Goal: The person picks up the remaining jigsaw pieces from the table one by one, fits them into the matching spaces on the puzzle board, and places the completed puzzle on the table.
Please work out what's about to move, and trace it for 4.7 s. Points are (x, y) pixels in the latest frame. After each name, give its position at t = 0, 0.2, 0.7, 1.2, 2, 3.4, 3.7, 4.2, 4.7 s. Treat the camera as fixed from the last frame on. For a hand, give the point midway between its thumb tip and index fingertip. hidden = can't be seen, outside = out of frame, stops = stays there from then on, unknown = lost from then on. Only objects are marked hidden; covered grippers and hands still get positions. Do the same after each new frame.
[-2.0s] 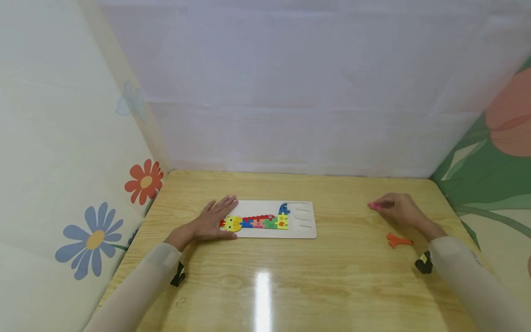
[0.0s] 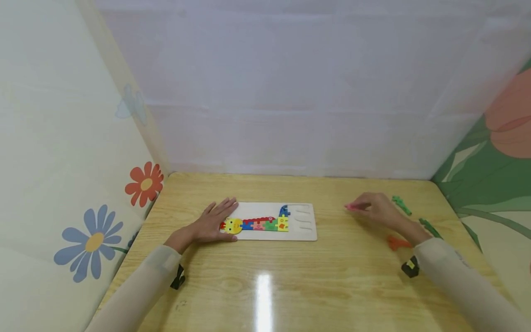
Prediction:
pink giraffe leg puzzle piece: (355, 208) (350, 208) (342, 211) (334, 213) (323, 214) (305, 221) (304, 222) (300, 224) (298, 226)
right hand: (342, 210) (337, 211) (330, 214) (323, 215) (311, 217) (295, 225) (292, 226) (289, 227) (287, 228)

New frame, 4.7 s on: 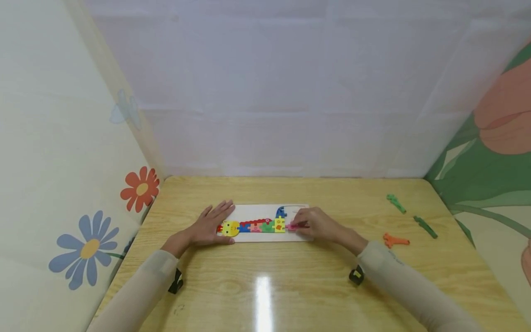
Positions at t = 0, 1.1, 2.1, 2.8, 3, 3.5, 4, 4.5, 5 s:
right hand: (284, 229) (282, 232) (281, 232) (281, 233) (281, 233) (282, 231) (287, 228) (292, 226) (298, 223)

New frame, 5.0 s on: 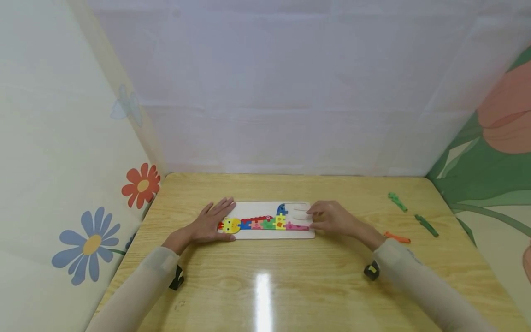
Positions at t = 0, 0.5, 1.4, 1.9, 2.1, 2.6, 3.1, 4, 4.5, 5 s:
right hand: (299, 221) (309, 217) (326, 212) (335, 210) (337, 209) (346, 207) (353, 206) (367, 203) (376, 202) (382, 202)

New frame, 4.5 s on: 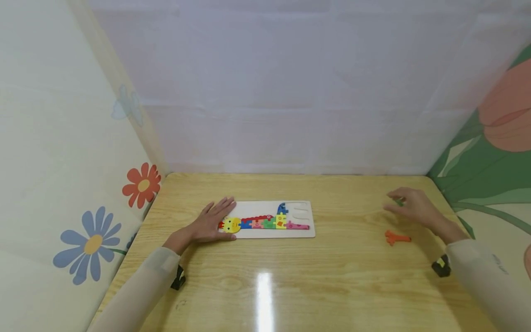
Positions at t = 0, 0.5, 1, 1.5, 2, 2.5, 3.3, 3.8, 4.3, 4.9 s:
light green giraffe leg puzzle piece: (399, 201) (399, 201) (398, 200) (398, 199) (397, 200) (395, 199) (392, 201) (390, 201) stops

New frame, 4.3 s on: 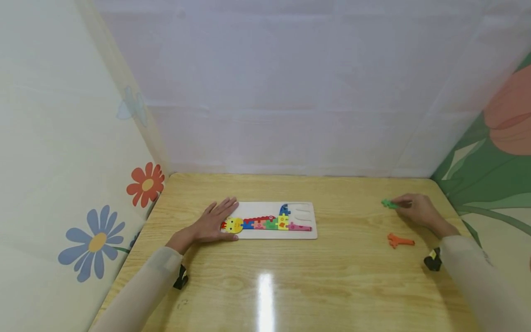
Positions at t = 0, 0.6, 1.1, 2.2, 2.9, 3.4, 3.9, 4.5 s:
light green giraffe leg puzzle piece: (392, 205) (389, 204) (387, 204) (377, 203) (365, 203) (356, 204) (348, 205) (339, 207)
right hand: (385, 206) (383, 206) (380, 204) (369, 204) (358, 205) (349, 207) (341, 208) (331, 209)

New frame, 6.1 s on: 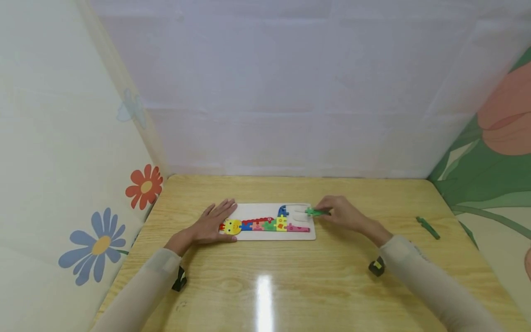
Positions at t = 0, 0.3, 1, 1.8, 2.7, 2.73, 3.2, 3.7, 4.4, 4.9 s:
light green giraffe leg puzzle piece: (315, 212) (311, 214) (304, 217) (297, 219) stops
right hand: (308, 215) (303, 216) (295, 218) (288, 220) stops

